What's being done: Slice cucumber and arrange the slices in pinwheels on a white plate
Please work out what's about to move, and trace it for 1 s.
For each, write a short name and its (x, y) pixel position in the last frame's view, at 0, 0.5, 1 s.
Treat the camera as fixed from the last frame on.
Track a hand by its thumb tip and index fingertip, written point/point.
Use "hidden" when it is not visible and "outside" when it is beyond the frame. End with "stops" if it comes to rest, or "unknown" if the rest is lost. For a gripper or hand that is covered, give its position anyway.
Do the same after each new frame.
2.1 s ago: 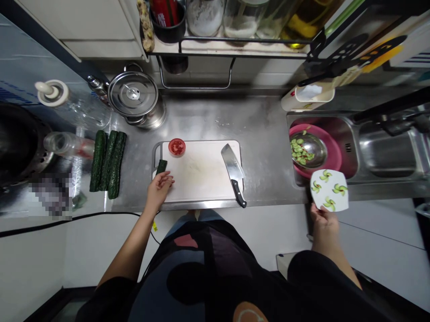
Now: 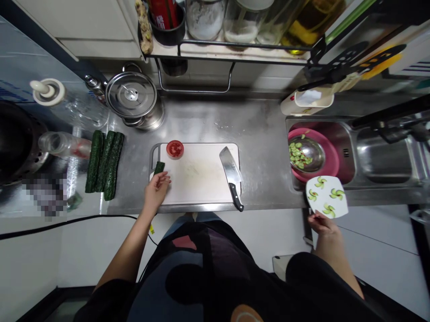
white square plate: (327, 197) (332, 179) (338, 161)

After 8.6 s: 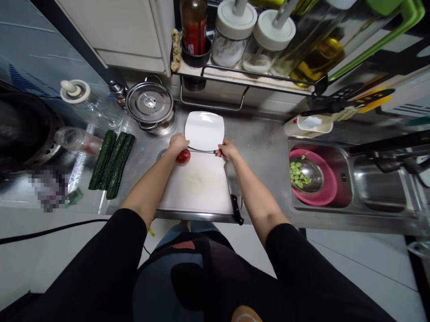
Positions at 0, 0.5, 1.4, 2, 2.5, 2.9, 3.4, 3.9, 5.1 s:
black-handled kitchen knife: (233, 191) (233, 191) (233, 180) (213, 189) (212, 188) (204, 188) (204, 185) (205, 187) (208, 195)
partly cut cucumber: hidden hidden (163, 176) (193, 191) stops
left hand: (188, 143)/(186, 142) (187, 143)/(186, 143) (166, 180)/(161, 172) (189, 195)/(192, 186) (193, 193)/(195, 187) stops
right hand: (217, 147)/(218, 144) (216, 148)/(217, 144) (229, 197)/(230, 189) (218, 202)/(215, 193) (217, 203)/(212, 197) (213, 205)/(205, 198) (212, 203)/(204, 194) (212, 205)/(204, 195) (213, 216)/(204, 210)

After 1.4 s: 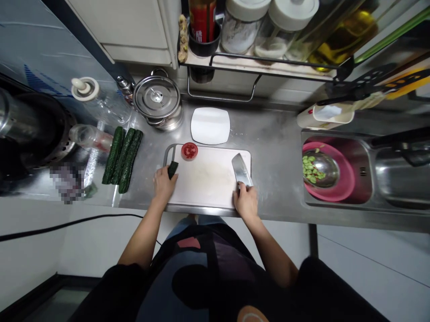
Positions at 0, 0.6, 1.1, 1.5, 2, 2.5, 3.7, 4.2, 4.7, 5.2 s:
black-handled kitchen knife: (242, 174) (222, 183) (221, 182) (213, 182) (212, 179) (213, 182) (217, 189) (216, 188) (215, 186) (212, 182)
partly cut cucumber: (171, 171) (200, 185) (202, 185) (199, 184) (199, 182) (199, 183) (200, 182) stops
left hand: (174, 175)/(169, 167) (196, 189)/(199, 180) (200, 187)/(203, 181) (197, 186)/(200, 180) stops
right hand: (237, 191)/(238, 184) (226, 196)/(223, 187) (225, 197)/(220, 191) (221, 199)/(213, 192) (219, 197)/(211, 188) (220, 199)/(212, 189) (221, 210)/(212, 204) (222, 208)/(212, 204) (220, 205)/(210, 202) (218, 201)/(208, 199)

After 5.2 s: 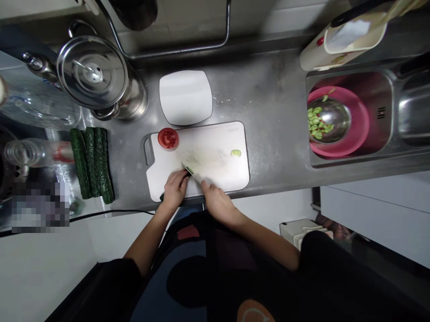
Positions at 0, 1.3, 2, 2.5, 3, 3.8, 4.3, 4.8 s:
right hand: (212, 192)/(202, 190) (217, 201)/(206, 197) (214, 198)/(205, 196) (210, 192)/(200, 189) (215, 196)/(205, 187) (215, 200)/(207, 197) (211, 194)/(202, 190) (208, 191)/(201, 185)

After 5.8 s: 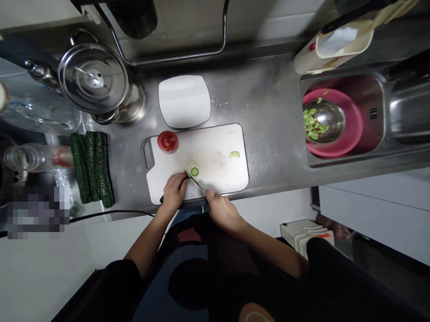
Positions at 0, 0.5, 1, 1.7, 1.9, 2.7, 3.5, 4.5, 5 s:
black-handled kitchen knife: (200, 186) (196, 181) (192, 176) (198, 186) (198, 185) (194, 181) (197, 184) (196, 184) (192, 180)
right hand: (215, 202)/(206, 198) (211, 196)/(202, 193) (206, 192)/(198, 185) (214, 200)/(205, 197) (214, 202)/(205, 198) (210, 196)/(201, 193) (212, 201)/(204, 196) (212, 200)/(203, 197) (206, 195)/(198, 191)

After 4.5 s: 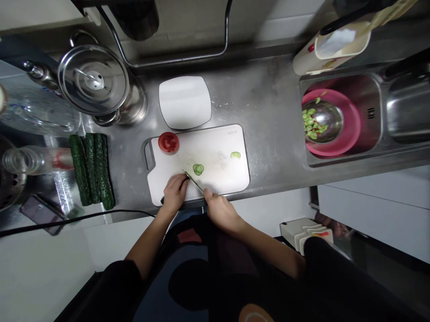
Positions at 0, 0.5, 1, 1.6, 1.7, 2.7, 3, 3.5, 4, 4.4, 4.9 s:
black-handled kitchen knife: (198, 185) (193, 181) (197, 176) (199, 187) (199, 187) (191, 178) (195, 178) (198, 188) stops
right hand: (214, 201)/(204, 198) (208, 195)/(199, 192) (210, 193)/(202, 185) (215, 203)/(206, 200) (214, 203)/(206, 200) (205, 193)/(197, 190) (210, 194)/(201, 187) (213, 203)/(205, 200) stops

